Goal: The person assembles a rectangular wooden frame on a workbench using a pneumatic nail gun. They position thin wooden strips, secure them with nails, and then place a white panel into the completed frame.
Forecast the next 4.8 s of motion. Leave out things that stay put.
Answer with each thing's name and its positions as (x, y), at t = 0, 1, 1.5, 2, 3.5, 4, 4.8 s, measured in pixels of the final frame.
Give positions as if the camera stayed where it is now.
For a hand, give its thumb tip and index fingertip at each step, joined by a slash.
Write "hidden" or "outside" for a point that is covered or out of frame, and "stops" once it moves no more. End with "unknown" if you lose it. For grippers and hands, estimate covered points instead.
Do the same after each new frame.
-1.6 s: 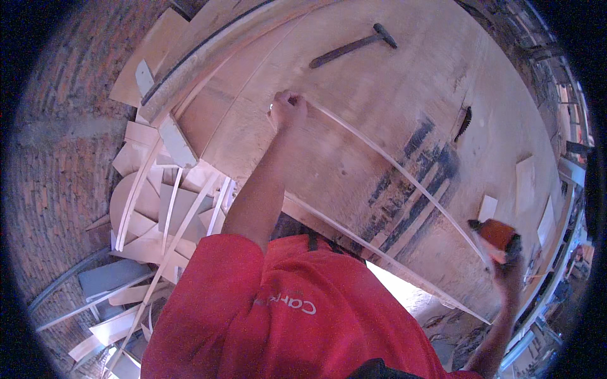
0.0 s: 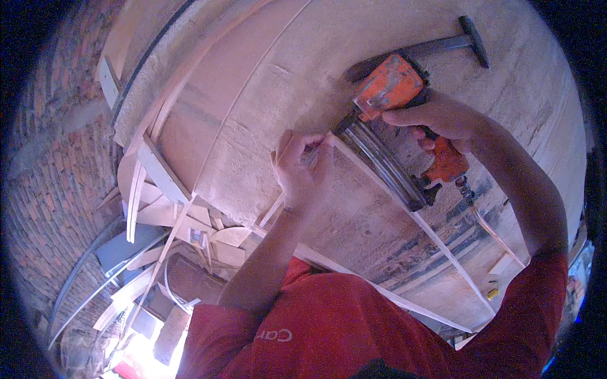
left hand: (328, 139)/(321, 143) (339, 147)/(321, 140) (340, 144)/(323, 139) (341, 144)/(323, 141) (340, 144)/(322, 139) (343, 143)/(298, 106) (339, 144)/(290, 108)

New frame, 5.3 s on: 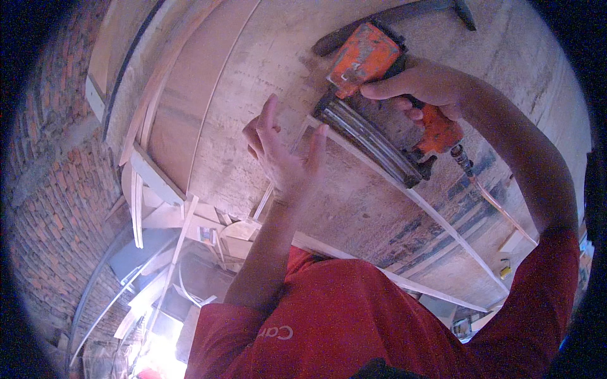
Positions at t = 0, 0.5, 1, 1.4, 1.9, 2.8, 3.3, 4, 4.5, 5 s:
right hand: (360, 93)/(379, 100) (364, 93)/(377, 97) (365, 93)/(379, 99) (365, 91)/(373, 98) (376, 88)/(389, 94) (364, 78)/(372, 87) (363, 92)/(379, 97) (362, 96)/(377, 101) (364, 91)/(377, 98) (364, 92)/(378, 95)

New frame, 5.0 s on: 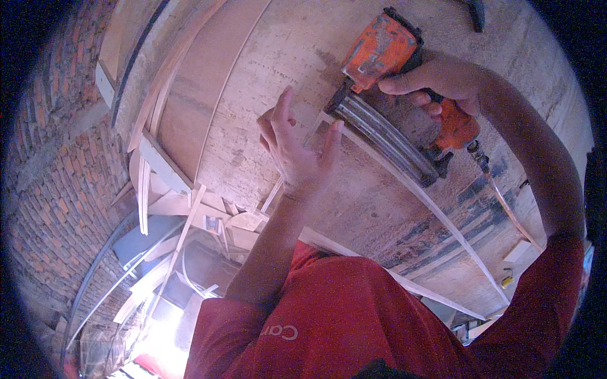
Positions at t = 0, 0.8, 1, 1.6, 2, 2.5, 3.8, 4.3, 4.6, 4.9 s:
orange pneumatic nail gun: (389, 73) (562, 233) (547, 333) (395, 249) stops
rectangular frame of thin wooden strips: (422, 195) (447, 222) (457, 245) (457, 245) (457, 245) (444, 256) (438, 270) (440, 257) stops
orange air hose: (512, 216) (508, 304) (498, 305) (470, 309) (467, 302) (467, 297) stops
left hand: (340, 125)/(284, 88) (319, 132)/(257, 100) (273, 174)/(238, 156) (245, 189)/(249, 179) (255, 172)/(280, 168) (271, 182)/(292, 189) (279, 193)/(285, 189) (281, 186)/(293, 185) stops
right hand: (381, 90)/(394, 94) (555, 236)/(554, 214) (543, 329)/(549, 300) (391, 249)/(409, 237) (383, 240)/(394, 232) (302, 210)/(300, 204) (283, 205)/(283, 204) stops

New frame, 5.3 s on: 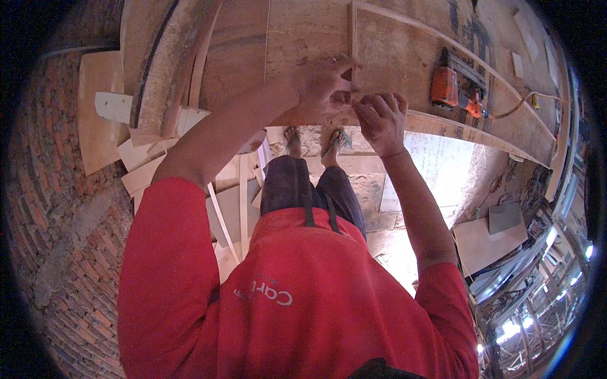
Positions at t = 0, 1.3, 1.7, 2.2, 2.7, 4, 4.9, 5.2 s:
orange pneumatic nail gun: (454, 86) (454, 86) (449, 81) (428, 155) (375, 151) (367, 151) stops
rectangular frame of thin wooden strips: (476, 57) (486, 64) (470, 55) (473, 58) (475, 61) (482, 66) (500, 85) (499, 83)
orange air hose: (522, 102) (522, 102) (522, 102) (529, 133) (502, 139) (492, 143) (489, 147) (488, 147)
left hand: (344, 106)/(355, 93) (342, 105)/(358, 88) (338, 105)/(356, 89) (339, 102)/(356, 87) (342, 102)/(359, 84) (338, 102)/(359, 86) (355, 48)/(347, 25) (358, 34)/(336, 21)
right hand: (360, 109)/(358, 105) (452, 106)/(457, 96) (456, 102)/(459, 85) (442, 177)/(439, 150) (381, 174)/(372, 139) (368, 166)/(368, 139) (368, 169)/(366, 141) (366, 164)/(364, 135)

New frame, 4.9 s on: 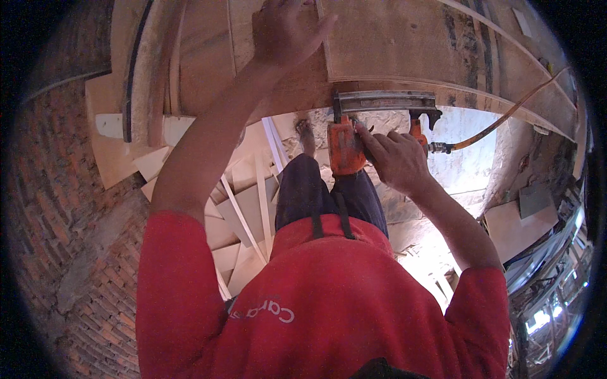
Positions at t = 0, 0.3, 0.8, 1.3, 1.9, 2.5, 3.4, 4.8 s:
orange pneumatic nail gun: (362, 138) (360, 134) (359, 133) (360, 135) (361, 137) (360, 133) (476, 137) (539, 125)
rectangular frame of thin wooden strips: (503, 33) (502, 34) (506, 37) (507, 37) (510, 41) (514, 42) (476, 22) (476, 22)
orange air hose: (507, 114) (506, 114) (504, 112) (505, 114) (505, 117) (504, 114) (554, 150) (584, 179)
left hand: (326, 22)/(312, 0) (329, 8)/(304, 0) (321, 12)/(308, 7) (321, 14)/(307, 5) (324, 13)/(306, 3) (327, 14)/outside (404, 101)/(408, 121) (549, 125)/(541, 112)
right hand: (370, 155)/(361, 122) (367, 149)/(357, 116) (366, 154)/(358, 119) (366, 155)/(359, 119) (367, 151)/(358, 118) (367, 151)/(358, 119) (468, 161)/(474, 125) unknown

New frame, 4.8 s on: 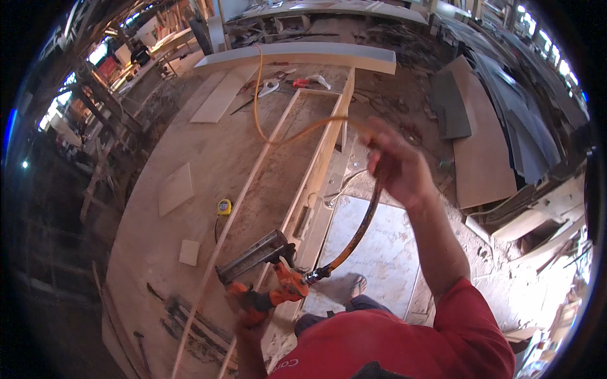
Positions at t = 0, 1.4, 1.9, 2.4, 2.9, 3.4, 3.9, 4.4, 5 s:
orange pneumatic nail gun: (264, 287) (381, 71) (375, 89) (357, 93) (323, 81) (323, 79) stops
rectangular frame of thin wooden strips: (242, 197) (242, 197) (242, 197) (242, 197) (242, 197) (242, 197) (242, 197) (239, 236) (298, 208)
orange air hose: (351, 121) (454, 75) (374, 90) stops
left hand: (237, 314)/(242, 296) (374, 80)/(363, 79) (374, 96)/(364, 100) (356, 91)/(351, 97) (332, 75)/(325, 77) (332, 13)/(325, 10) (335, 19)/(319, 16) (276, 264)/(289, 272) (287, 267)/(288, 276)
right hand: (383, 137)/(369, 121) (458, 41)/(458, 43) (420, 103)/(418, 100) (375, 105)/(366, 95) (334, 86)/(334, 84) (329, 84)/(326, 81) (298, 112)/(288, 108) (282, 131)/(280, 129) (317, 103)/(305, 100)

